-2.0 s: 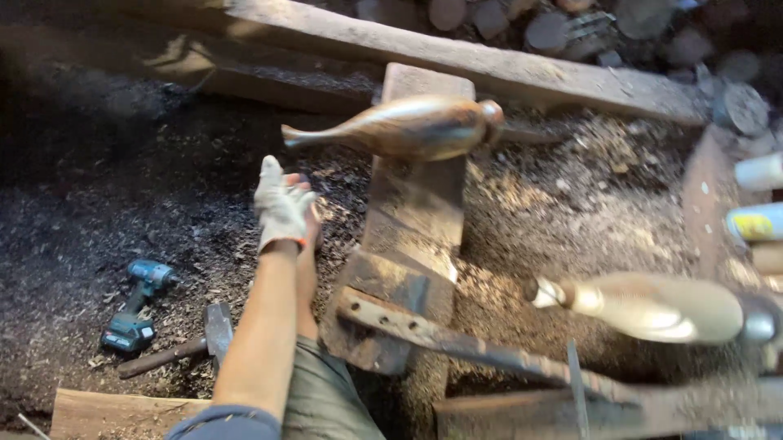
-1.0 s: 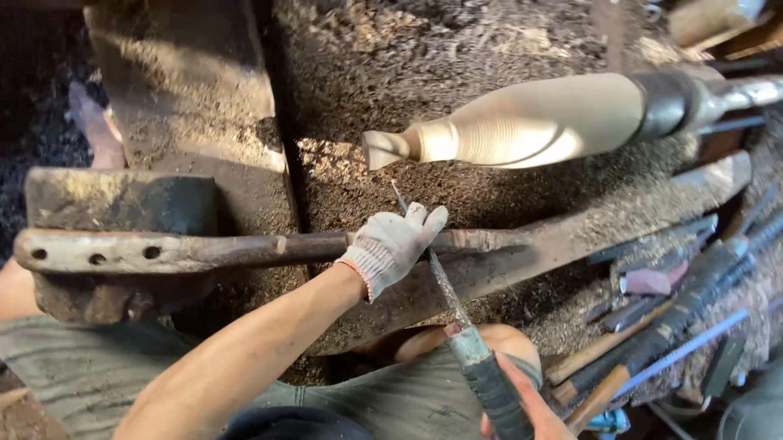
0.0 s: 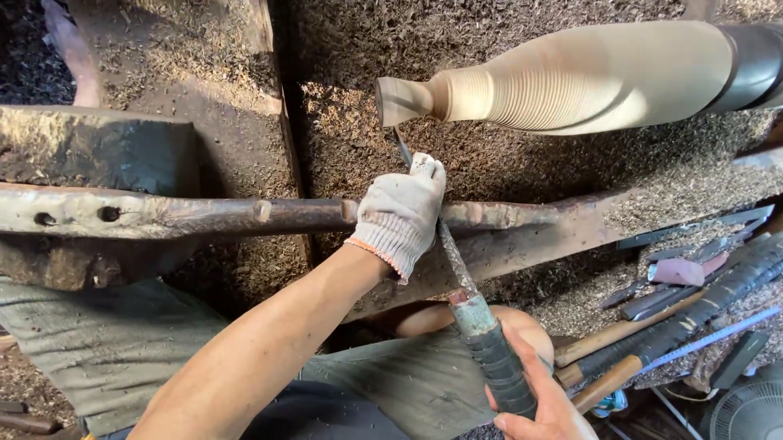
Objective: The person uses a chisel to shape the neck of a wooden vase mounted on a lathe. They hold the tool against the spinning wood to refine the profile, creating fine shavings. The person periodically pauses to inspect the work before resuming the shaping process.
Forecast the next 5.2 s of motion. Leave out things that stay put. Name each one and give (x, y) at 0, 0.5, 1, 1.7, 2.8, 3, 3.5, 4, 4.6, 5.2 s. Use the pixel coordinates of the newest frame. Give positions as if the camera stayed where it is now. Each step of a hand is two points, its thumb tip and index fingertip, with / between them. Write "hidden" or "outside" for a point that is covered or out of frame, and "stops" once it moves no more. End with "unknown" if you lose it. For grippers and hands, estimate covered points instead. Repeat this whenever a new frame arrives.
long turning chisel with black-wrapped handle: (466, 298) (451, 302) (436, 304) (440, 301) (459, 294) (463, 292) (459, 295) (442, 297) (427, 303) (453, 299)
left hand: (423, 204)/(432, 171) (426, 201)/(442, 167) (427, 200)/(452, 166) (419, 212)/(440, 176) (418, 189)/(418, 177) (416, 193)/(417, 185) (419, 194)/(418, 174) (416, 197)/(420, 174) (422, 201)/(426, 180) (415, 200)/(415, 182)
right hand: (499, 426)/(502, 327) (467, 428)/(483, 334) (429, 425)/(461, 334) (441, 423)/(467, 333) (495, 421)/(503, 334) (503, 416)/(504, 317) (492, 426)/(496, 330) (458, 431)/(474, 332) (422, 430)/(451, 337) (474, 428)/(485, 335)

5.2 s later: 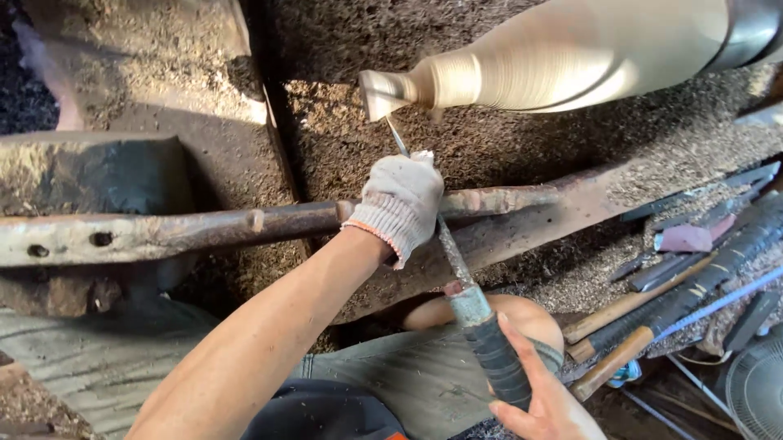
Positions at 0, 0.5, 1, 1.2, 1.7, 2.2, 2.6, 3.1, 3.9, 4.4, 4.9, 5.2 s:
long turning chisel with black-wrapped handle: (462, 288) (474, 281) (470, 280) (467, 279) (461, 287) (451, 289) (446, 293) (460, 287) (484, 275) (478, 274) (466, 283) (459, 287)
left hand: (415, 192)/(414, 173) (420, 197)/(415, 187) (421, 199)/(415, 190) (422, 200)/(416, 190) (422, 199)/(420, 186) (421, 202)/(420, 183) (424, 207)/(422, 181) (425, 199)/(423, 175) (428, 197)/(422, 185) (425, 196)/(422, 186) stops
right hand: (493, 414)/(498, 320) (525, 398)/(517, 302) (523, 401)/(513, 302) (514, 404)/(509, 307) (494, 414)/(500, 315) (467, 414)/(483, 318) (453, 414)/(475, 320) (479, 411)/(492, 319) (535, 384)/(529, 295) (524, 389)/(521, 299) (501, 407)/(506, 316) (483, 412)/(495, 318)

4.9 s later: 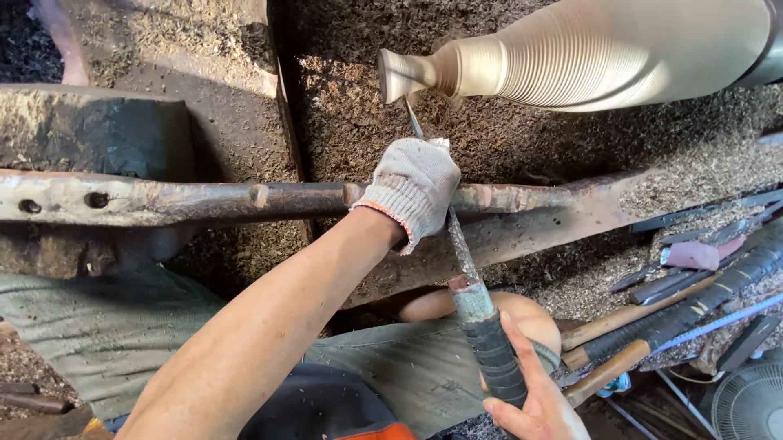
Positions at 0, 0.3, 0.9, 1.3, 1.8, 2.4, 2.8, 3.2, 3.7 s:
long turning chisel with black-wrapped handle: (466, 284) (459, 287) (448, 292) (463, 288) (485, 281) (490, 275) (482, 279) (472, 284) (461, 288)
right hand: (489, 410)/(501, 320) (471, 414)/(491, 321) (444, 414)/(476, 323) (473, 408)/(494, 323) (514, 398)/(524, 311) (529, 389)/(529, 301) (517, 400)/(524, 316) (494, 410)/(507, 318) (467, 413)/(491, 321)

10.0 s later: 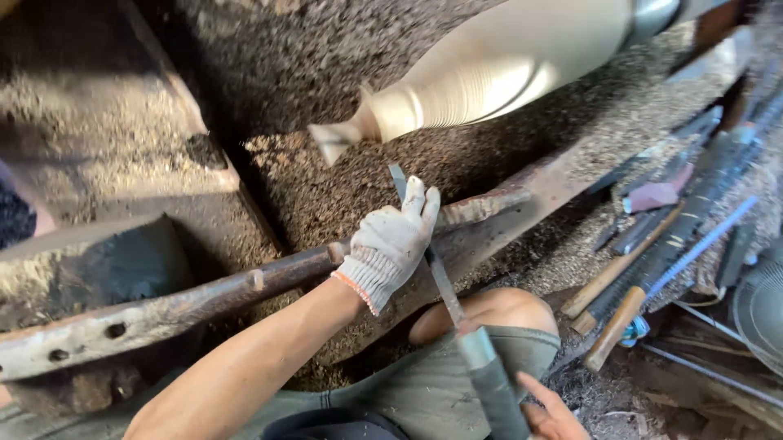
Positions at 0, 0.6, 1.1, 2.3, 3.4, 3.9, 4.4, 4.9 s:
long turning chisel with black-wrapped handle: (469, 330) (445, 309) (440, 308) (428, 305) (425, 307) (433, 308) (437, 303) (430, 311)
left hand: (415, 223)/(430, 190) (409, 244)/(412, 218) (396, 240)/(394, 225) (387, 235)/(381, 220) (394, 243)/(389, 223) (386, 248)/(377, 227) (384, 246)/(374, 222) (394, 254)/(389, 217)
right hand: (531, 415)/(518, 375) outside/(461, 355) (445, 439)/(458, 354) outside/(453, 356) outside/(440, 356) outside/(457, 350) outside/(466, 339) outside/(445, 356)

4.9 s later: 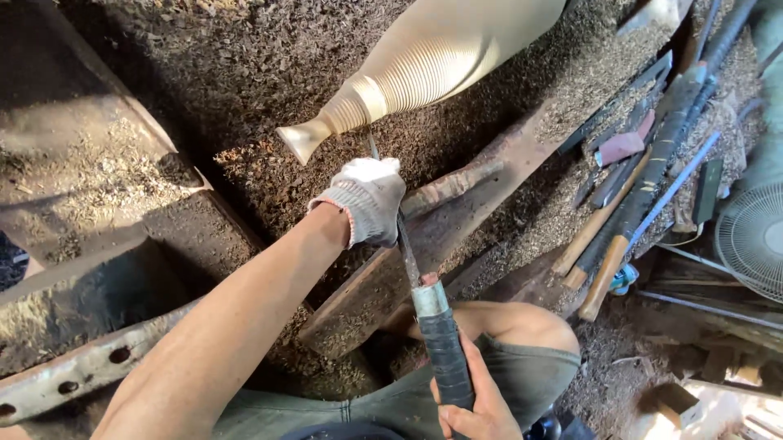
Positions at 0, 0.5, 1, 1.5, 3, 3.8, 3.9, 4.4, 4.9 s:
long turning chisel with black-wrapped handle: (427, 285) (427, 282) (435, 277) (431, 281) (441, 271) (420, 288) (419, 289) (428, 285) (440, 274)
right hand: (447, 419)/(451, 327) (454, 414)/(454, 323) (487, 399)/(476, 307) (474, 408)/(466, 315) (501, 387)/(483, 299) (449, 418)/(450, 327) (447, 418)/(449, 327) (466, 407)/(464, 319) (496, 386)/(484, 301)

